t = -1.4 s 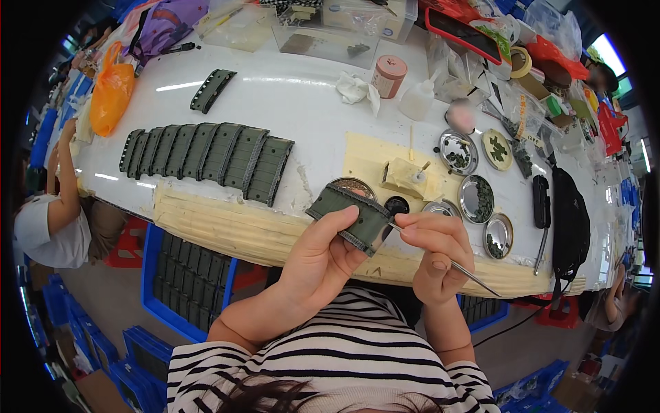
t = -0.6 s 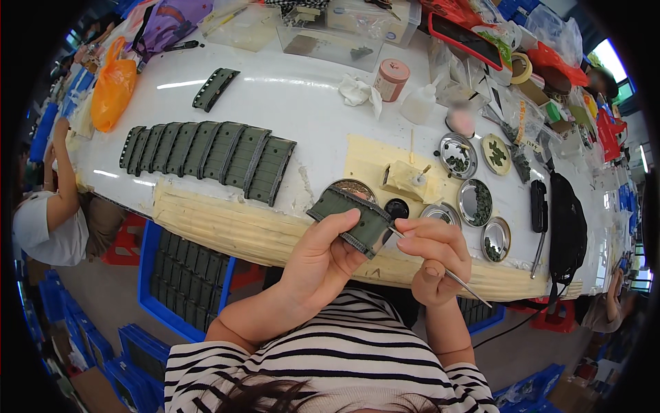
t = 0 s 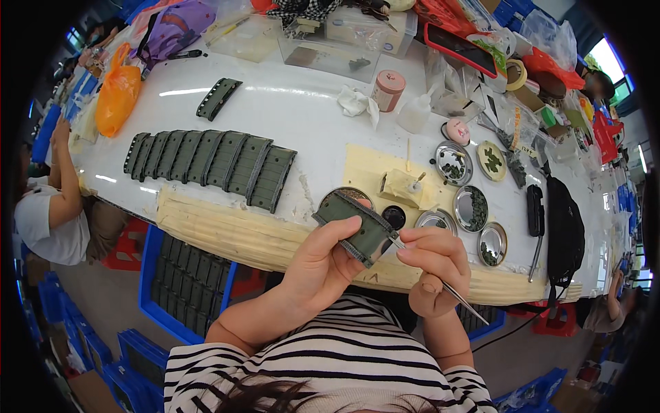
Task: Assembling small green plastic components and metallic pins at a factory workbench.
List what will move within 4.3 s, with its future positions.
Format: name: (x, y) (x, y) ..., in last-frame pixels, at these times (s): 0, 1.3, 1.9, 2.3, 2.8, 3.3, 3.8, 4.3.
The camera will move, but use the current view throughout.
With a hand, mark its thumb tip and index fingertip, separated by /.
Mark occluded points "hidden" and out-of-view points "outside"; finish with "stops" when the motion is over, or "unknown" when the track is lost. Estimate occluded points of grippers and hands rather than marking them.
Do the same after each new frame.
dark green plastic panel: (355, 227) (358, 235) (363, 229) (362, 223) (362, 223) (363, 208) (344, 190) (344, 203)
metal tweezers: (440, 280) (436, 290) (440, 296) (436, 297) (436, 295) (458, 280) (426, 296) (416, 280)
left hand: (352, 220)/(368, 204) (352, 227)/(369, 210) (361, 221)/(378, 203) (358, 220)/(376, 197) (359, 218)/(378, 198) (348, 183)/(372, 170) (291, 162)/(353, 180) (289, 173)/(332, 181)
right hand: (417, 283)/(402, 250) (414, 295)/(400, 261) (417, 319)/(405, 267) (407, 321)/(405, 269) (407, 306)/(402, 265) (465, 302)/(426, 251) (382, 298)/(397, 255) (382, 251)/(383, 234)

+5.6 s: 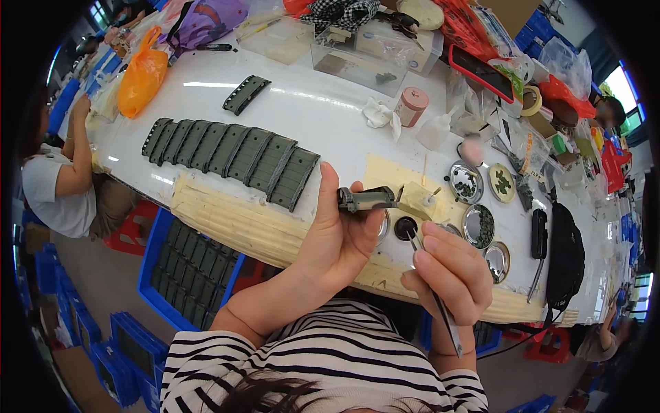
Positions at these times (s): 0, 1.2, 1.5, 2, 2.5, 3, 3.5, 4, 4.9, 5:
dark green plastic panel: (365, 199) (319, 203) (321, 209) (365, 237) (372, 251) (373, 250) (374, 248) (345, 210) (353, 219) (355, 220)
metal tweezers: (435, 292) (406, 236) (402, 236) (436, 256) (434, 271) (430, 275) (428, 275) (452, 253) (445, 292) (437, 288)
left hand: (314, 170)/(359, 184) (329, 202)/(320, 170) (324, 201)/(321, 168) (371, 227)/(375, 241) (369, 217)/(376, 246) (369, 215)/(373, 245) (369, 216)/(375, 244) (352, 215)/(345, 170) (350, 210)/(359, 191) (354, 212)/(363, 192)
right hand: (398, 272)/(416, 251) (380, 228)/(384, 220) (379, 228)/(382, 219) (400, 244)/(395, 233) (390, 270)/(394, 243) (384, 277)/(390, 242) (385, 270)/(389, 242) (433, 239)/(428, 235) (416, 282)/(413, 266) (406, 283)/(401, 267)

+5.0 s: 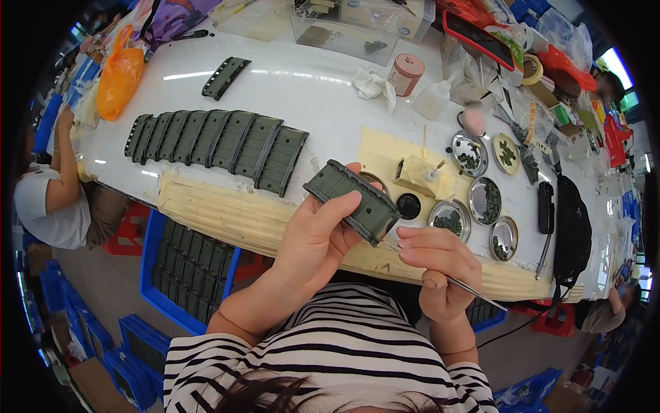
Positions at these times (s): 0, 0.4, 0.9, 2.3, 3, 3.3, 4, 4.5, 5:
dark green plastic panel: (352, 201) (357, 203) (355, 202) (361, 203) (367, 194) (365, 169) (373, 162) (358, 183) (414, 235)
metal tweezers: (447, 276) (445, 272) (442, 270) (435, 288) (473, 288) (478, 285) (472, 288) (512, 266) (474, 262)
left hand: (349, 193)/(358, 170) (352, 194)/(362, 173) (353, 193)/(361, 172) (353, 196)/(369, 170) (343, 177)/(370, 158) (314, 153)/(371, 158) (327, 148)/(382, 163) (341, 190)/(324, 138) (390, 259)/(386, 205)
right hand: (412, 270)/(406, 253) (411, 263)/(404, 247) (409, 258)/(403, 245) (391, 284)/(396, 258) (469, 307)/(446, 264) (488, 305)/(453, 259) (470, 298)/(442, 259) (512, 261)/(491, 233) (438, 248)/(463, 248)

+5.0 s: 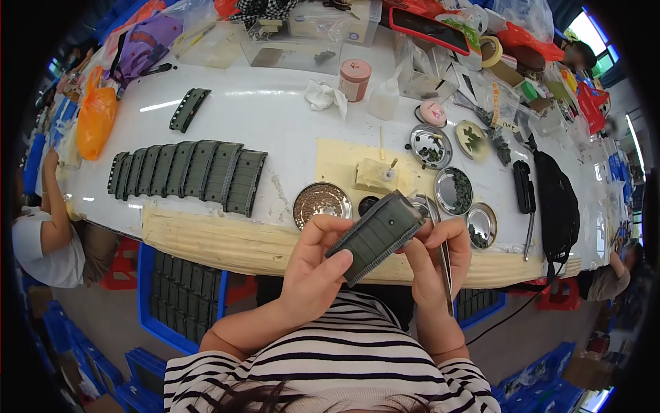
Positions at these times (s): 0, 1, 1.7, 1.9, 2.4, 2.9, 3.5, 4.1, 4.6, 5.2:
dark green plastic panel: (375, 236) (355, 251) (351, 251) (352, 246) (363, 237) (355, 233) (348, 236) stops
metal tweezers: (442, 255) (481, 212) (479, 202) (495, 212) (436, 275) (433, 254) (438, 273) (404, 281) stops
left hand: (354, 263)/(346, 211) (361, 261)/(353, 191) (352, 259)/(361, 258) (355, 254)/(362, 257) (362, 235)/(371, 252) (353, 228)/(377, 234) (354, 231)/(355, 194) (360, 248)/(361, 218) stops
right hand: (403, 246)/(428, 242) (458, 212)/(459, 201) (458, 204)/(457, 197) (462, 210)/(462, 200) (387, 275)/(391, 247) (406, 252)/(391, 236) (403, 264)/(399, 239) (374, 271)/(382, 242) (370, 274)/(380, 243) (377, 277)/(385, 248)

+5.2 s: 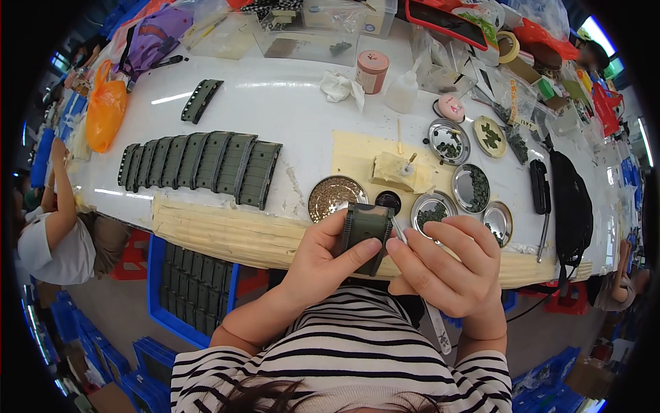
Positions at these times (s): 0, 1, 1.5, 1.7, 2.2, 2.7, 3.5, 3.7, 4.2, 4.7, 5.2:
dark green plastic panel: (364, 236) (356, 254) (355, 254) (355, 254) (357, 245) (360, 241) (359, 242) (364, 244) (373, 254) (374, 267) (374, 241)
metal tweezers: (420, 283) (434, 286) (430, 286) (433, 285) (459, 284) (519, 233) (522, 232) (518, 241) (447, 265) (451, 280) (436, 288)
left hand: (373, 245)/(379, 214) (364, 243)/(378, 239) (361, 241)/(376, 242) (363, 242)/(378, 240) (363, 233)/(377, 230) (368, 236)/(375, 224) (363, 235)/(367, 209) (373, 246)/(384, 232) (371, 228)/(379, 253) (374, 233)/(374, 267) (377, 246)/(376, 187)
right hand: (393, 275)/(402, 246) (399, 288)/(401, 254) (396, 290)/(400, 254) (396, 288)/(399, 253) (416, 288)/(426, 249) (503, 223)/(501, 221) (509, 222)/(501, 222) (506, 228)/(486, 228) (413, 262)/(404, 248) (406, 303)/(403, 266) (397, 297)/(401, 257)

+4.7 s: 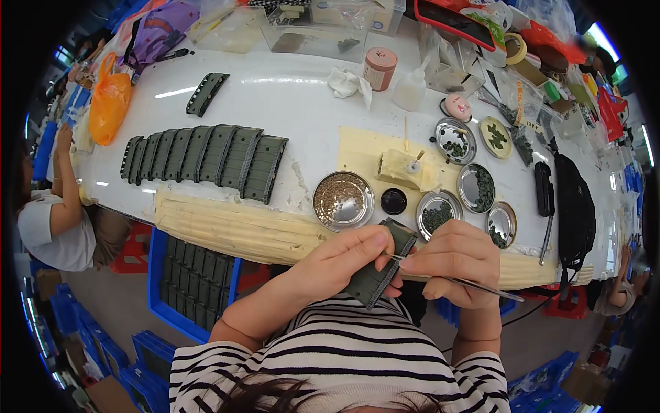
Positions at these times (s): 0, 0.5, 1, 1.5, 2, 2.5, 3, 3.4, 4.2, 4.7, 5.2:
dark green plastic panel: (378, 264) (379, 238) (384, 239) (385, 237) (381, 210) (376, 207) (377, 207) (375, 209) (372, 226) (371, 244) (371, 245)
metal tweezers: (456, 279) (441, 286) (426, 280) (425, 279) (410, 300) (389, 294) (385, 302) (431, 311) (451, 285) (427, 282) (423, 281)
left hand: (380, 230)/(378, 264) (382, 244)/(382, 184) (382, 250)/(390, 194) (387, 253)/(394, 197) (398, 245)/(356, 171) (396, 241)/(347, 167) (403, 243)/(348, 166) (390, 227)/(374, 170) (378, 242)/(389, 211) (345, 229)/(394, 219) (354, 226)/(397, 230)
right hand: (411, 301)/(409, 264) (402, 295)/(407, 255) (387, 283)/(392, 250) (388, 285)/(394, 247) (388, 281)/(385, 246) (380, 265)/(371, 233) (380, 274)/(368, 240) (397, 287)/(399, 249) (413, 270)/(427, 236) (383, 290)/(388, 247) (377, 286)/(384, 247)

